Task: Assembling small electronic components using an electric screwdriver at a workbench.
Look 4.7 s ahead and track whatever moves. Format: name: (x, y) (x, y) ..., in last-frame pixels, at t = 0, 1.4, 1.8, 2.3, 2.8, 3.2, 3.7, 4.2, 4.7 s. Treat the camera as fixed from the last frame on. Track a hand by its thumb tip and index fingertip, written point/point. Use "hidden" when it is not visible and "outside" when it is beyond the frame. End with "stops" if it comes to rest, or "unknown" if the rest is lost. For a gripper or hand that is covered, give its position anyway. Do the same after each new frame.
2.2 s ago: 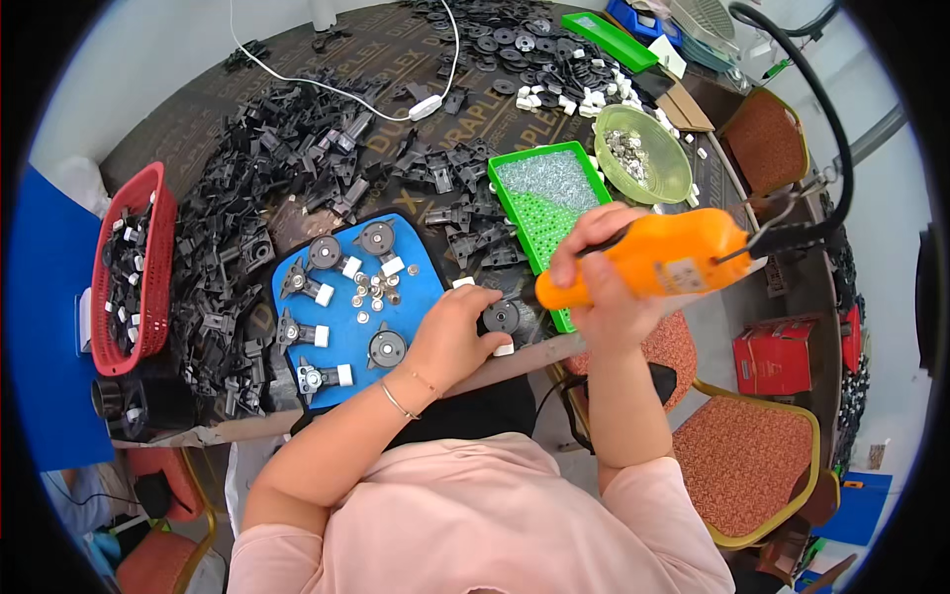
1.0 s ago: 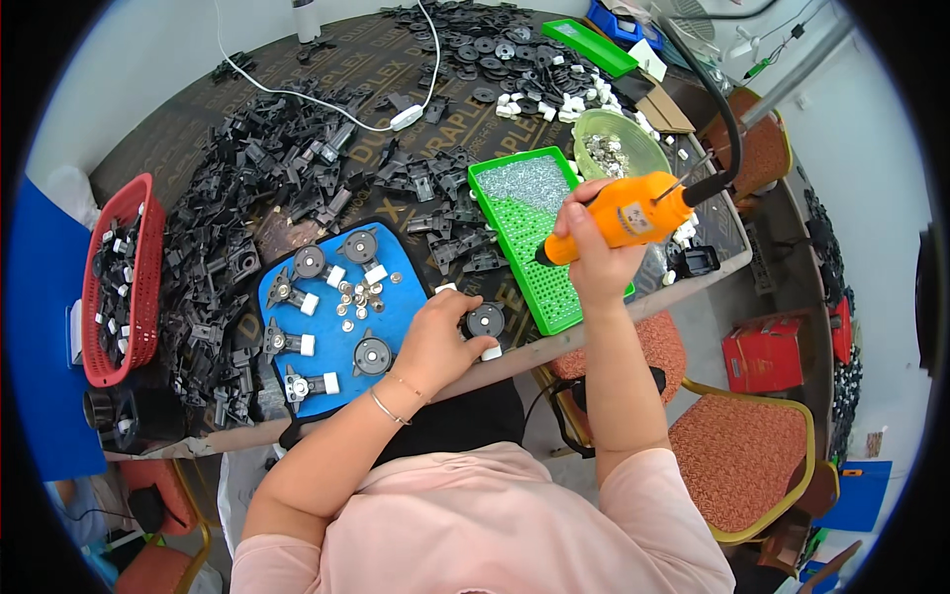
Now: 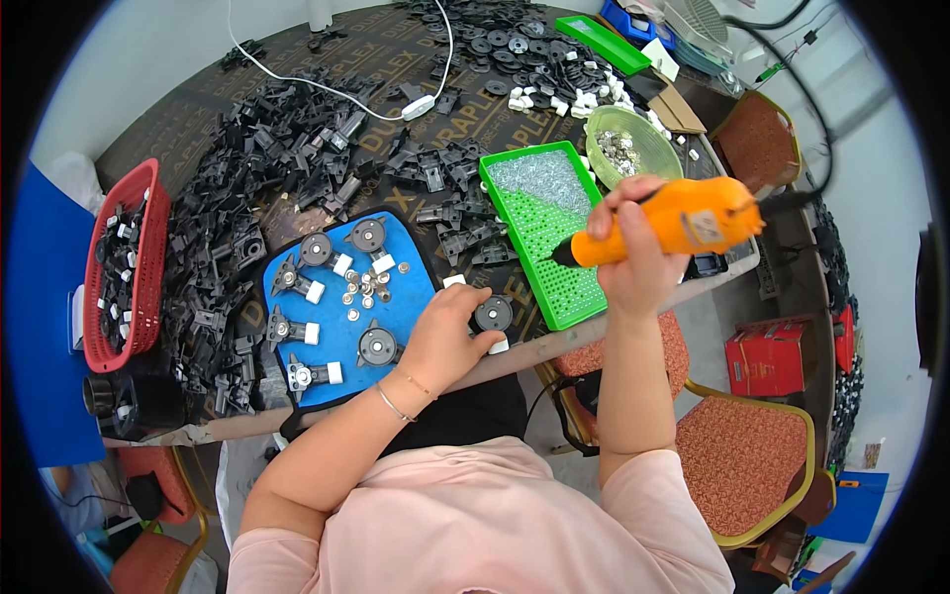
orange electric screwdriver: (668, 223) (654, 218) (649, 215) (661, 237) (516, 271) (502, 277) (635, 227) (666, 231) (661, 229)
black disc-topped assembly with white tip: (377, 346) (377, 346) (377, 346) (382, 346) (426, 325) (426, 328) (420, 327) stops
left hand: (497, 338)/(487, 296) (497, 339)/(489, 296) (497, 338)/(489, 295) (379, 372)/(382, 320) (432, 352)/(419, 312) (433, 352)/(420, 317) (430, 352)/(414, 314) (435, 346)/(414, 295) (424, 354)/(419, 303)
right hand: (623, 205)/(636, 190) (614, 201)/(629, 191) (606, 200)/(619, 189) (650, 225)/(644, 196) (430, 301)/(440, 267) (420, 305)/(427, 284) (599, 233)/(599, 195) (623, 214)/(641, 202) (625, 209)/(639, 200)

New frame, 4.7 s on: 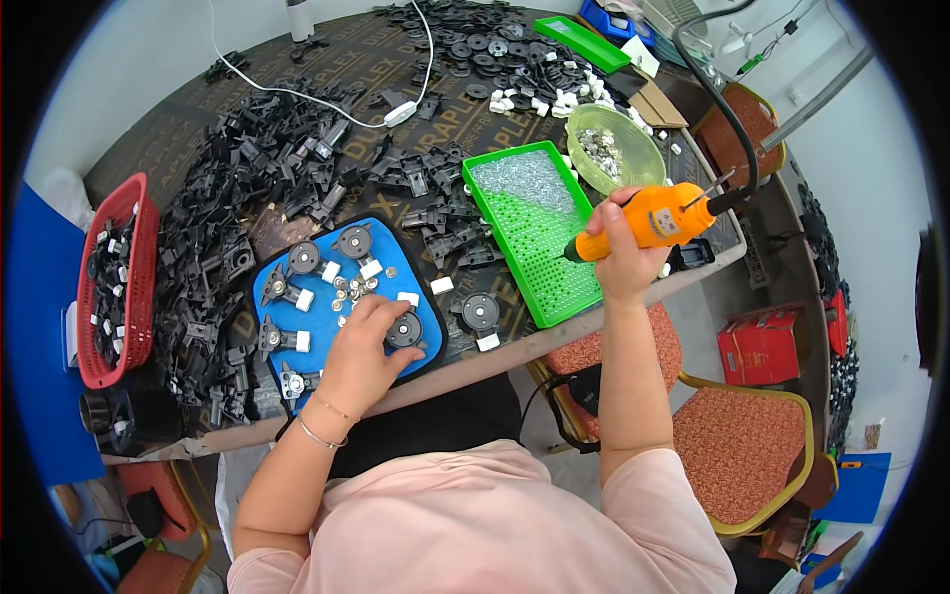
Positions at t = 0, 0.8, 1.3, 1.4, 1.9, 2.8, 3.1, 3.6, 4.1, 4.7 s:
orange electric screwdriver: (644, 223) (648, 221) (676, 234) (631, 260) (496, 281) (595, 236) (664, 231) (648, 225) (647, 223) (620, 266)
black disc-topped assembly with white tip: (404, 330) (403, 329) (406, 329) (409, 328) (410, 328) (416, 330) (403, 290) stops
black disc-topped assembly with white tip: (355, 242) (355, 242) (355, 242) (355, 242) (355, 242) (355, 242) (357, 241) (428, 379) (430, 337) (433, 336)
left hand: (415, 358)/(408, 308) (416, 358)/(407, 304) (416, 353)/(410, 307) (421, 353)/(415, 307) (425, 352)/(418, 308) (430, 355)/(421, 310) (368, 261)/(348, 225) (432, 404)/(429, 361) (436, 360)/(428, 317) (441, 360)/(432, 313)
right hand: (607, 205)/(620, 195) (611, 203)/(625, 193) (651, 214)/(655, 197) (600, 257)/(598, 231) (414, 312)/(419, 287) (554, 234)/(561, 202) (628, 203)/(650, 191) (616, 201)/(631, 194) (615, 200)/(629, 193) (570, 273)/(571, 245)

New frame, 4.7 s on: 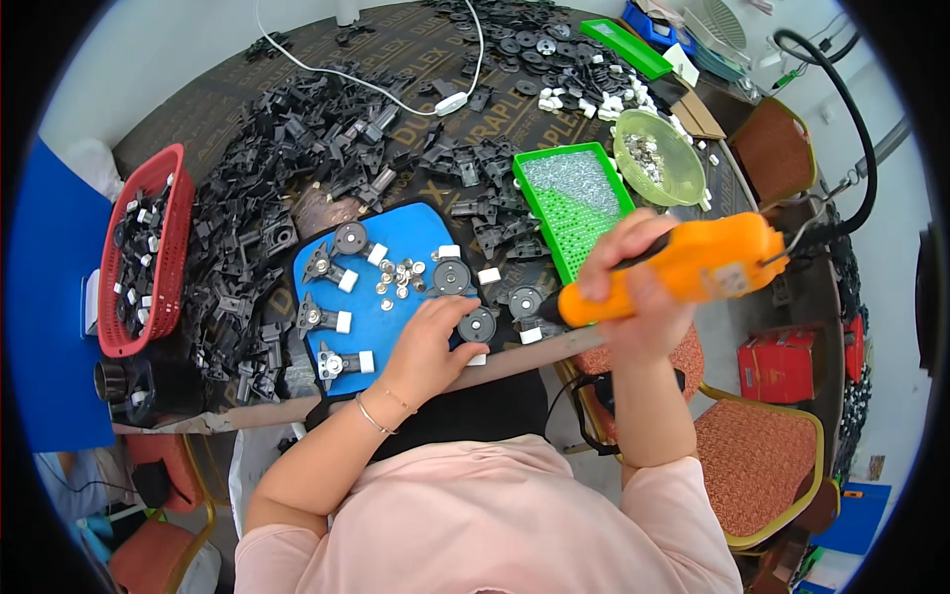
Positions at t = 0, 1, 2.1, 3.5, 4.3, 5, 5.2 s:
orange electric screwdriver: (675, 269) (703, 249) (680, 212) (644, 251) (701, 237) (619, 262) (542, 274)
black disc-topped assembly with white tip: (477, 325) (475, 326) (472, 326) (477, 325) (493, 313) stops
left hand: (481, 351)/(475, 303) (479, 352)/(475, 304) (479, 353)/(471, 306) (481, 350)/(476, 305) (489, 334)/(487, 286) (347, 401)/(330, 345) (343, 394)/(332, 349)
right hand: (630, 272)/(631, 246) (657, 246)/(659, 216) (645, 192)/(659, 183) (591, 277)/(591, 236) (668, 220)/(678, 209) (615, 265)/(601, 230) (513, 290)/(502, 251)

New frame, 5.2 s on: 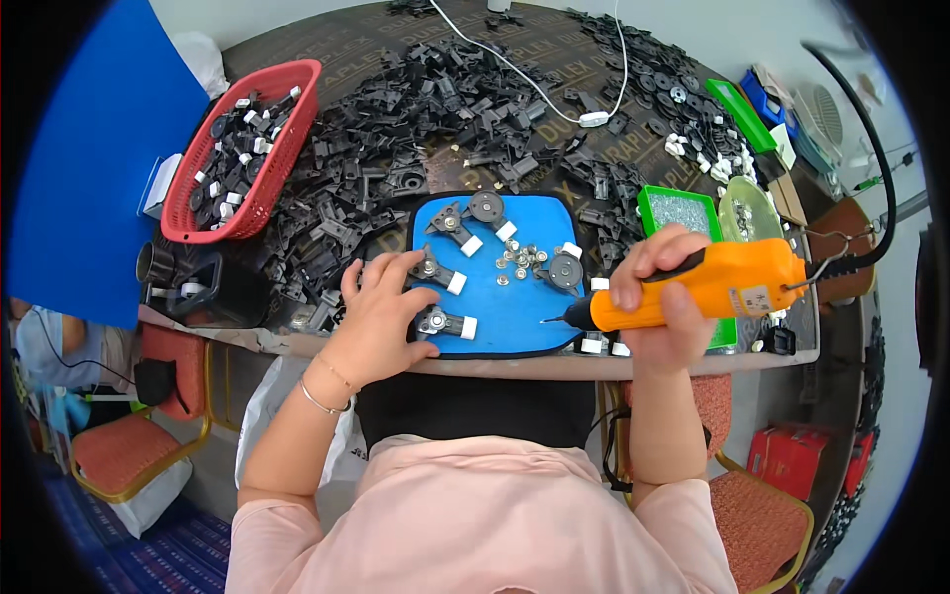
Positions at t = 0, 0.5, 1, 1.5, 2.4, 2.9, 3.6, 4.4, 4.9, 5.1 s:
orange electric screwdriver: (698, 287) (737, 282) (740, 281) (752, 284) (699, 300) (671, 316) (771, 327) (768, 330) (754, 321) (688, 294)
black disc-topped assembly with white tip: (487, 206) (487, 206) (491, 210) (516, 228) (558, 315) (557, 320) stops
black bracket with white tip: (442, 322) (513, 321) stops
left hand: (426, 352)/(433, 305) (504, 346)/(501, 310) (500, 240)/(482, 180) (512, 265)/(507, 189) (551, 343)/(561, 299) (547, 339)/(563, 303) (552, 345)/(551, 304) (547, 346)/(558, 305) stops
right hand: (676, 292)/(667, 259) (733, 276)/(723, 247) (730, 272)/(725, 244) (738, 273)/(734, 246) (636, 303)/(645, 275) (584, 326)/(606, 301) (750, 306)/(762, 295) (750, 308)/(759, 301) (718, 313)/(726, 286) (611, 293)/(630, 270)

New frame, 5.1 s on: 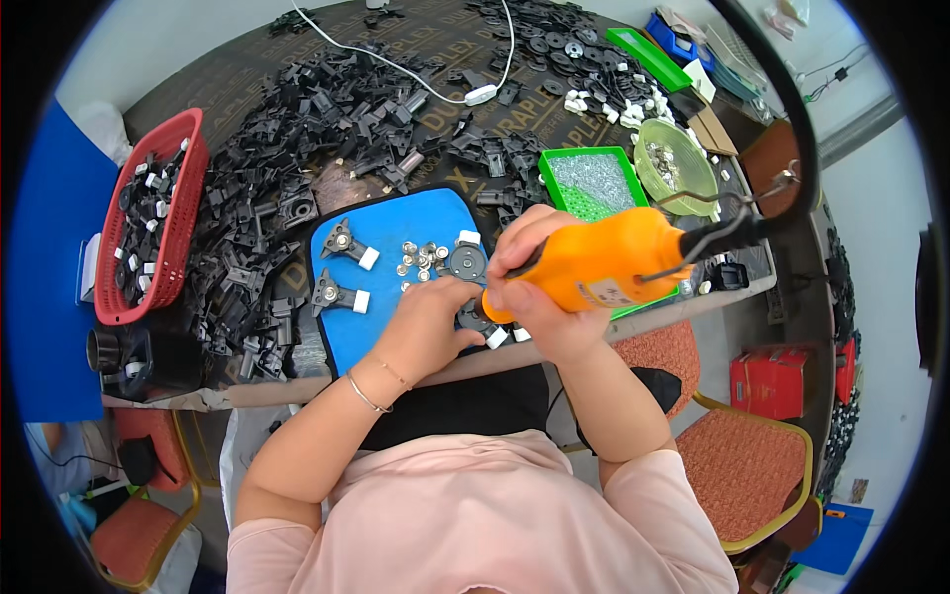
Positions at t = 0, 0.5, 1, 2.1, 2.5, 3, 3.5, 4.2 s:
orange electric screwdriver: (591, 266) (547, 262) (729, 247) (725, 229) (736, 205) stops
black disc-topped assembly with white tip: (475, 316) (471, 321) (482, 303) (486, 289) stops
left hand: (477, 340)/(480, 297) (481, 333)/(476, 301) (483, 325)/(481, 280) (384, 354)/(372, 329) (390, 389)/(378, 365) (385, 387)/(370, 364) (396, 380)/(379, 362) (341, 381)/(330, 370)
right hand: (493, 288)/(511, 258) (455, 300)/(472, 273) (719, 232)/(720, 212) (715, 219)/(743, 203) (534, 92)/(545, 66) (539, 54)/(555, 48) (542, 65)/(551, 61) (384, 358)/(356, 355)

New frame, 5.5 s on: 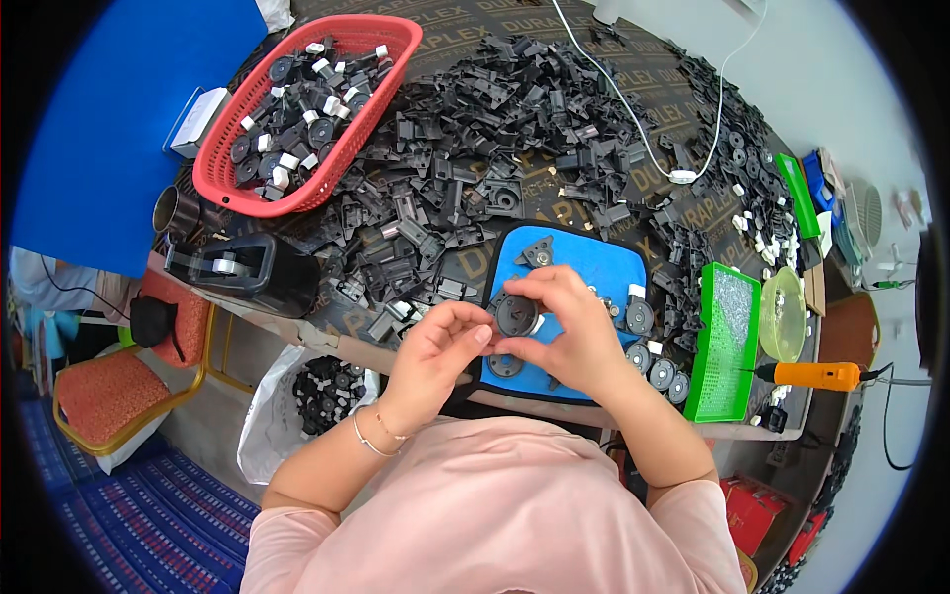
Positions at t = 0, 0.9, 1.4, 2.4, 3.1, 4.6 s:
black plastic disc: (515, 313) (504, 354) (516, 303) stops
black plastic disc: (505, 362) (505, 362) (505, 362) (505, 360) (544, 255) (539, 250)
black plastic disc: hidden (490, 349) (478, 328) hidden (477, 329) (479, 328)
left hand: (484, 334)/(484, 320) (496, 360)/(490, 303) (461, 340)/(451, 304) unknown
right hand: (505, 348)/(511, 288) (502, 380)/(501, 327) (515, 324)/(522, 282) (517, 383)/(516, 348) (538, 275)/(573, 240) (531, 274)/(550, 233)

